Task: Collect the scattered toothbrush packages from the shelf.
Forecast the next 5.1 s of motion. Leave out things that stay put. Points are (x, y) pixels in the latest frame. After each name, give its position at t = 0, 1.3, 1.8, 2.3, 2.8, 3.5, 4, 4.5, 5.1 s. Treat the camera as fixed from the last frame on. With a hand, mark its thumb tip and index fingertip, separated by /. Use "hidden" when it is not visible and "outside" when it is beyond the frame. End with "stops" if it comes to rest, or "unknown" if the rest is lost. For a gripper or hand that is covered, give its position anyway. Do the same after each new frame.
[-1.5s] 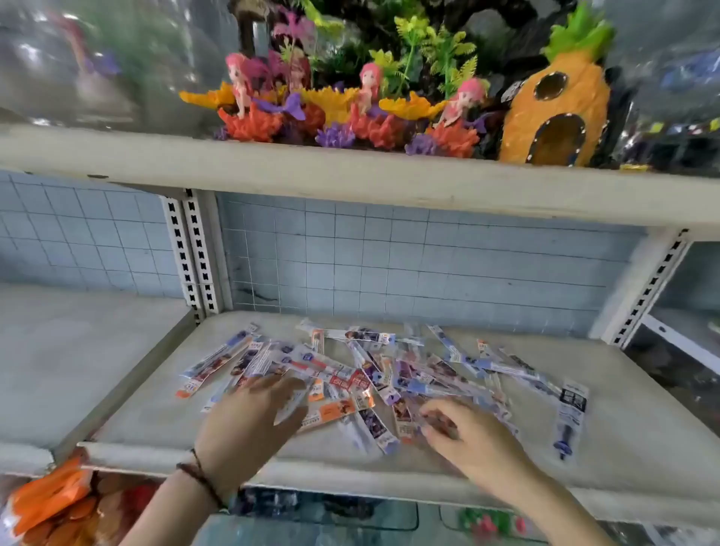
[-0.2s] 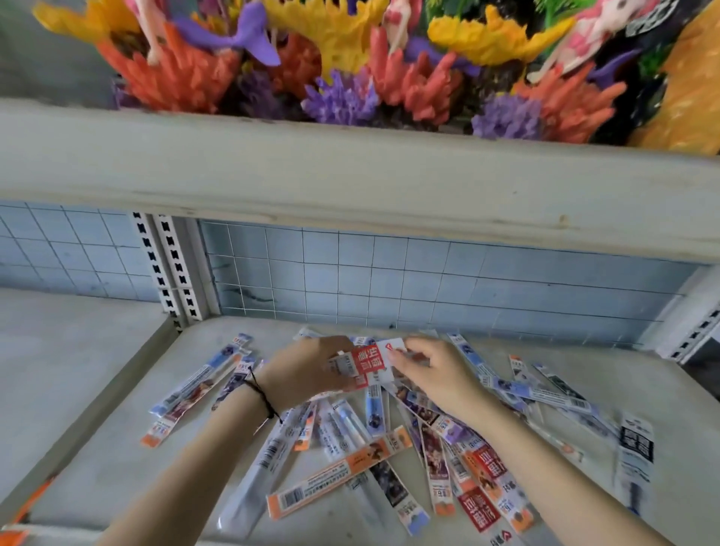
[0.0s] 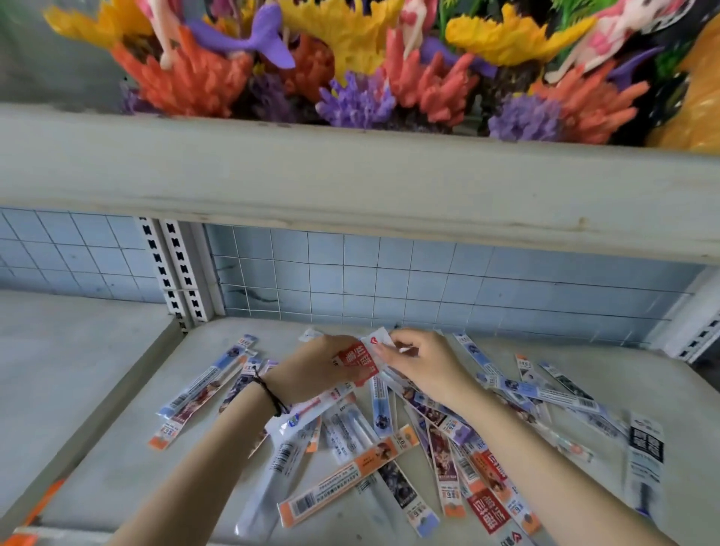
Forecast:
bunch of toothbrush packages: (335, 381) (298, 348) (389, 397) (378, 402) (361, 393) (370, 368) (374, 391) (386, 410) (350, 399)
purple toothbrush package: hidden (429, 320) (402, 382) hidden hidden hidden hidden hidden hidden
blue toothbrush package: hidden hidden hidden (464, 432) (467, 429) (464, 385) (453, 366) (402, 384) hidden
orange toothbrush package: (443, 462) (443, 462) (443, 462) (443, 462) (443, 462) (443, 462) (443, 462) (443, 462) (437, 447)
left hand: (368, 368)/(364, 369) (301, 321)/(309, 312) (407, 361)/(404, 348) (392, 369)/(389, 356) (371, 361)/(382, 359) (395, 353)/(404, 352) (389, 362)/(396, 363) (408, 371)/(408, 363) (364, 368)/(360, 368)
right hand: (372, 345)/(377, 358) (442, 301)/(442, 306) (403, 330)/(408, 332) (434, 419)/(439, 397) (420, 416)/(452, 409) (417, 356)/(426, 360) (436, 314)/(437, 318) (396, 331)/(403, 322) (403, 426)/(430, 390)

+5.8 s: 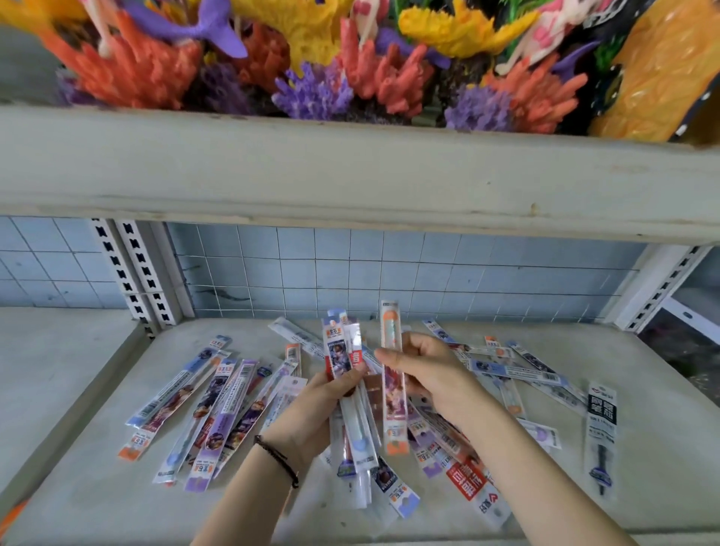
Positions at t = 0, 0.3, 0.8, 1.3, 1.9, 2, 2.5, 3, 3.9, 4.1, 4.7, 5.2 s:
bunch of toothbrush packages: (351, 403) (345, 402) (319, 400) (317, 397) (309, 370) (286, 351) (327, 374) (324, 389) (316, 374) (343, 385) (347, 413) (335, 409)
orange toothbrush package: (393, 378) (363, 372) (326, 364) (324, 363) (315, 349) (291, 331) (336, 349) (335, 355) hidden hidden hidden hidden
clear toothbrush package: hidden hidden hidden hidden (441, 393) (436, 375) (423, 368) (446, 376) (414, 401) (387, 390) (351, 415) (335, 409)
blue cartoon toothbrush package: hidden hidden hidden hidden (365, 364) (374, 348) (376, 353) (367, 354) (320, 351) (351, 377) hidden hidden
left hand: (368, 370)/(380, 369) (367, 374)/(374, 370) (334, 364)/(339, 364) (333, 365)/(337, 367) (330, 349)/(334, 349) (310, 333)/(315, 334) (354, 346)/(364, 344) (353, 366)/(355, 371) (326, 337)/(333, 347) (358, 359)/(368, 364) (372, 388)/(392, 382) (368, 397)/(386, 388)
right hand: (369, 358)/(379, 359) (365, 340)/(370, 350) (391, 410)/(393, 368) (387, 407)/(382, 368) (391, 347)/(395, 346) (404, 325)/(403, 326) (395, 308)/(396, 305) (404, 331)/(401, 325) (378, 342)/(377, 352) (372, 319)/(377, 324) (368, 301)/(369, 309) (374, 324)/(375, 334)

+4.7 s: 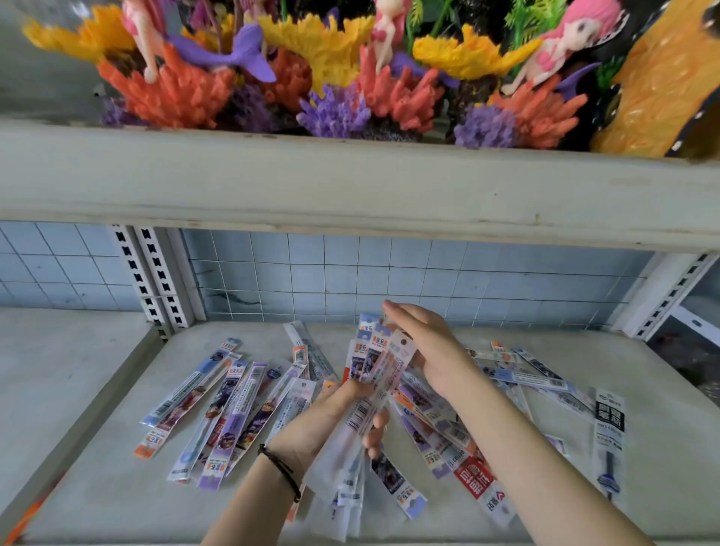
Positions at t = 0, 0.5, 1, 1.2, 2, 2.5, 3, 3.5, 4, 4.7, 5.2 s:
bunch of toothbrush packages: (356, 414) (344, 411) (335, 377) (335, 370) (328, 378) (357, 377) (329, 386) (310, 376) (323, 392) (342, 416) (400, 417)
clear toothbrush package: (360, 417) (344, 411) hidden hidden hidden hidden hidden hidden hidden hidden hidden
orange toothbrush package: (436, 414) (436, 414) (431, 404) (429, 401) (421, 388) (380, 364) hidden hidden hidden hidden hidden
purple cartoon toothbrush package: hidden hidden hidden hidden hidden hidden (381, 366) (362, 368) (364, 347) (382, 378) (423, 372)
left hand: (381, 390)/(400, 386) (377, 399)/(394, 390) (342, 342)/(357, 336) (339, 332)/(353, 331) (338, 347)/(343, 336) (375, 344)/(386, 346) (343, 343)/(350, 353) (336, 345)/(330, 344) (342, 359)/(336, 359) (360, 366)/(389, 388) (442, 394)/(437, 403)
right hand: (377, 305)/(377, 313) (383, 328)/(384, 338) (387, 360)/(388, 360) (373, 371)/(382, 381) (413, 375)/(412, 365) (384, 357)/(384, 355) (380, 379)/(381, 370) (384, 386)/(389, 383) (414, 336)/(415, 331) (375, 371)/(374, 350) (425, 352)/(426, 346)

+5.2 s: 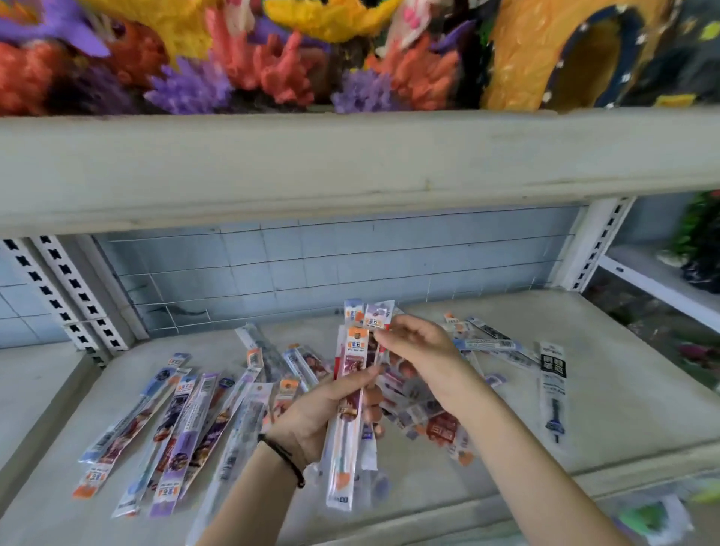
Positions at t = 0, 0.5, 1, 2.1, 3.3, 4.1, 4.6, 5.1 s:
bunch of toothbrush packages: (353, 403) (506, 381) (515, 379) (490, 377) (445, 371) (459, 374) (455, 376) (450, 376)
black-label toothbrush package: (554, 394) (569, 402) (582, 379) (502, 351) hidden hidden hidden hidden
blue toothbrush package: hidden hidden hidden hidden (475, 345) (479, 363) hidden hidden
purple toothbrush package: (478, 386) (478, 386) (478, 386) (478, 386) (478, 386) (478, 382) (478, 380) (501, 315)
left hand: (389, 373)/(386, 383) (532, 341)/(520, 346) (528, 343)/(521, 344) (489, 344)/(497, 347) (432, 330)/(440, 341) (464, 341)/(465, 336) (461, 339)/(444, 350) (444, 340)/(448, 339)
right hand: (373, 335)/(373, 329) (528, 352)/(546, 348) (551, 364)/(541, 329) (526, 365)/(512, 336) (498, 354)/(497, 350) (479, 375)/(490, 369) (479, 387)/(480, 372) (528, 316)/(531, 312)

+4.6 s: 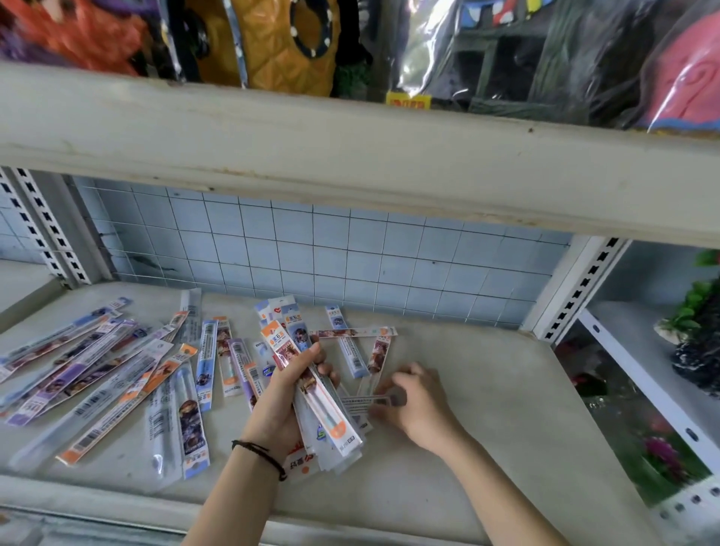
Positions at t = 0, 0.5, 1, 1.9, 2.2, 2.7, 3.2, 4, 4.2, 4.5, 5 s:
bunch of toothbrush packages: (312, 385) (312, 384) (345, 379) (310, 391) (314, 391) (319, 391) (358, 371) (415, 376) (410, 380) (398, 385) (227, 370)
purple toothbrush package: (369, 401) (408, 339) (372, 368) (317, 368) (322, 368) hidden hidden hidden hidden hidden hidden
orange toothbrush package: (376, 360) (376, 360) (374, 366) (372, 372) (406, 390) (314, 389) hidden hidden hidden hidden hidden
blue toothbrush package: (345, 341) (345, 341) (345, 341) (345, 341) (365, 370) (388, 351) (395, 356) hidden hidden hidden hidden
left hand: (324, 348)/(320, 356) (321, 347)/(327, 347) (355, 338)/(369, 344) (320, 349)/(329, 351) (328, 354)/(335, 355) (340, 368)/(339, 353) (377, 342)/(382, 336) (438, 396)/(437, 382) (436, 406)/(432, 389) (430, 405)/(432, 395) (260, 388)/(273, 363)
right hand: (364, 408)/(376, 394) (437, 348)/(440, 344) (372, 394)/(377, 372) (355, 362)/(370, 359) (385, 396)/(414, 370) (419, 387)/(415, 374) (399, 383)/(406, 363) (394, 337)/(417, 263) (389, 344)/(402, 286) (375, 345)/(396, 280) (202, 291)/(215, 273)

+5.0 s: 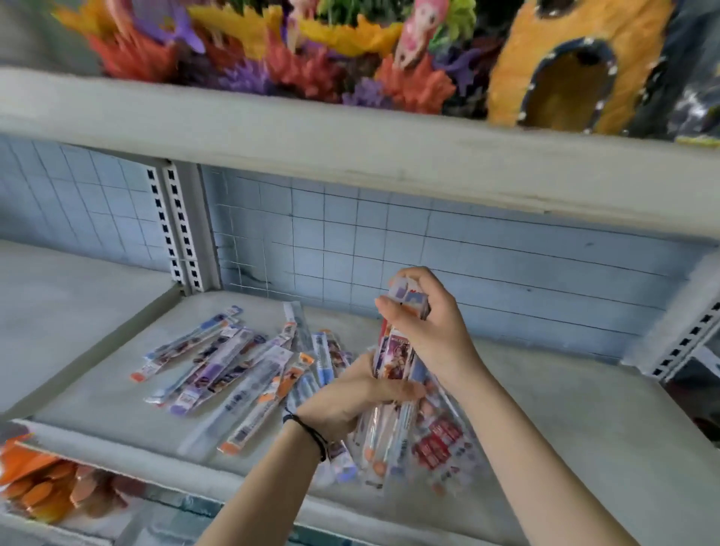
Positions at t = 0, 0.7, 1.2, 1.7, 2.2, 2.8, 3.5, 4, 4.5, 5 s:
bunch of toothbrush packages: (394, 377) (110, 321) (79, 320) (89, 322) (89, 315) (143, 316) (133, 333) (127, 325) (73, 314) (108, 322)
orange toothbrush package: (180, 351) (180, 351) (180, 348) (174, 352) (182, 287) (177, 321) (147, 338) hidden hidden hidden
blue cartoon toothbrush package: hidden hidden hidden hidden hidden hidden (194, 289) (143, 311) (88, 299) (121, 308)
blue toothbrush package: (191, 335) (191, 335) (191, 335) (191, 335) (191, 335) (191, 335) (191, 335) (191, 335) (149, 411) (223, 364)
left hand: (420, 398)/(430, 375) (119, 309)/(146, 306) (83, 309)/(122, 312) (97, 312)/(130, 306) (100, 305)/(129, 301) (162, 301)/(184, 295) (150, 317)/(165, 304) (145, 313)/(170, 306) (104, 302)/(97, 303) (131, 312)/(138, 313)
right hand: (373, 302)/(390, 286) (186, 345)/(193, 332) (155, 361)/(166, 330) (163, 365)/(171, 340) (182, 286)/(188, 286) (179, 275)/(173, 279) (212, 294)/(219, 298) (126, 333)/(147, 350) (147, 384)/(156, 372) (216, 346)/(218, 339)

